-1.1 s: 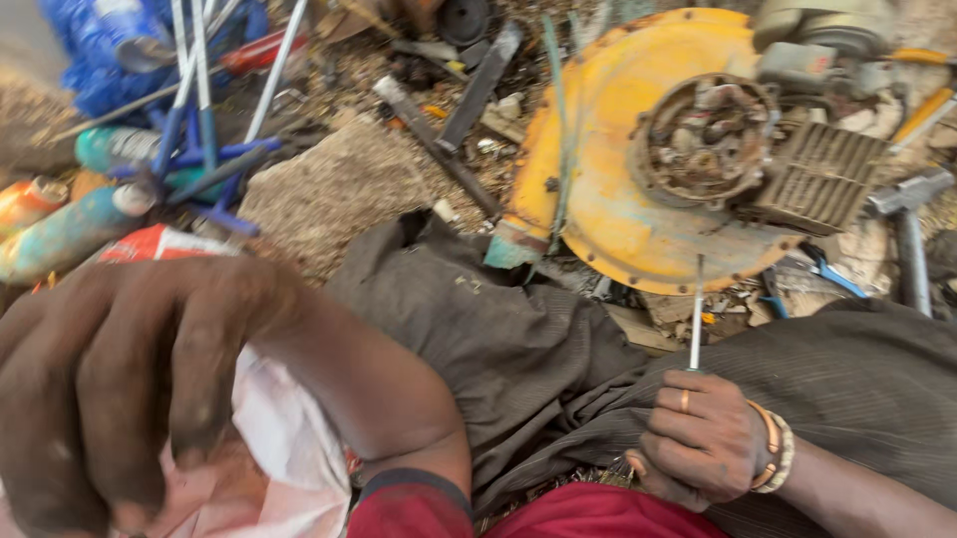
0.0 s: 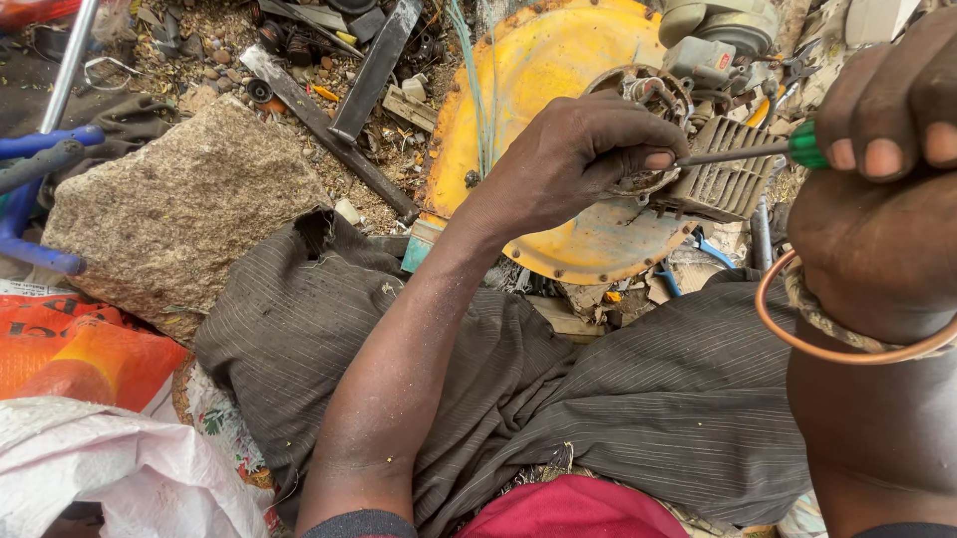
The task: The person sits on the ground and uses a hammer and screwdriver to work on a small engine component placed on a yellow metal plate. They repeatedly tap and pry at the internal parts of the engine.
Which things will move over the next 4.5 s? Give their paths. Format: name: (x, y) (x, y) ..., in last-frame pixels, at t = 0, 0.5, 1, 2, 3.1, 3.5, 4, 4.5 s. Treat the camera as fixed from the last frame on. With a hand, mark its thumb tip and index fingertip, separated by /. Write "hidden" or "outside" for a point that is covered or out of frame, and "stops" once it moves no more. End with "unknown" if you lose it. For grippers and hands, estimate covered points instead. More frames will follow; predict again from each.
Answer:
green-handled screwdriver: (778, 149) (732, 144) (749, 182) (571, 328) hidden hidden hidden hidden
flat steel chisel: (375, 70) (375, 70) (375, 70) (363, 51) (571, 199) (581, 208) (586, 202) (581, 200)
metal-handled hammer: (761, 236) (761, 236) (761, 236) (761, 236) (764, 198) (897, 199) (935, 221) (799, 173)
left hand: (662, 161)/(676, 147) (641, 119)/(647, 44) (602, 101)/(614, 69) (365, 111)/(324, 91) (553, 244)/(534, 195) (558, 258)/(544, 204) (547, 274)/(547, 198) (546, 264)/(545, 201)
right hand: outside/(896, 217) (923, 161)/(866, 224) (907, 169)/(860, 230) (523, 426)/(529, 401) (758, 213)/(776, 218) (855, 227)/(847, 257) (882, 235)/(837, 235) (778, 224)/(780, 229)

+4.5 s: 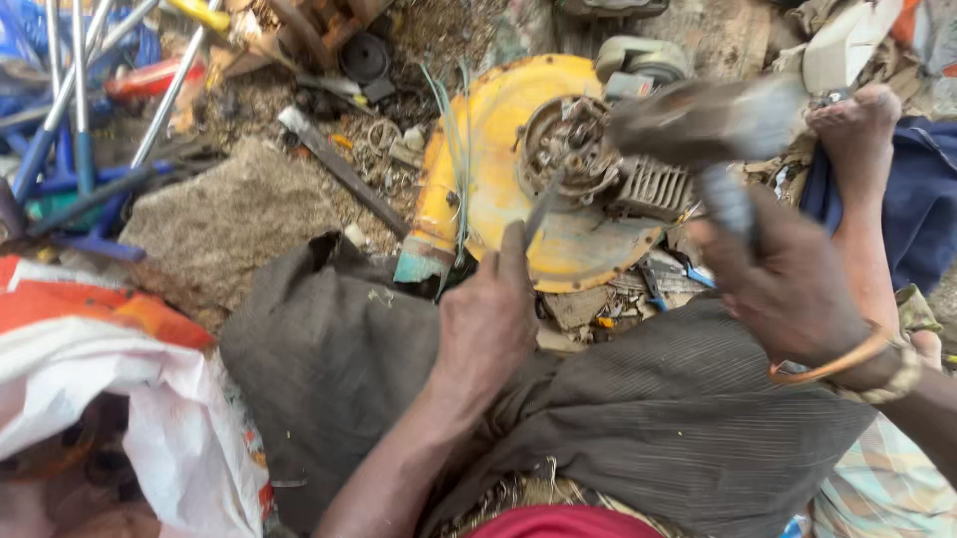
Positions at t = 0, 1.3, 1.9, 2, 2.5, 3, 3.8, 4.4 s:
green-handled screwdriver: hidden hidden hidden hidden hidden hidden (779, 321) (654, 129)
flat steel chisel: (538, 214) (393, 135) (376, 152) stops
metal-handled hammer: (721, 182) (853, 171) (745, 256) (745, 256) (745, 256) (745, 256) hidden hidden
left hand: (515, 272)/(508, 215) (380, 181)/(373, 166) (452, 298)/(453, 298) (459, 309)/(457, 308) (442, 272)/(438, 279) (487, 284)/(478, 269) (575, 232)/(558, 204) (529, 186)/(539, 166)
right hand: (713, 228)/(723, 236) (795, 208)/(796, 210) (748, 250)/(753, 252) (766, 247)/(769, 245) outside outside (736, 340)/(779, 304) (662, 132)/(756, 58)

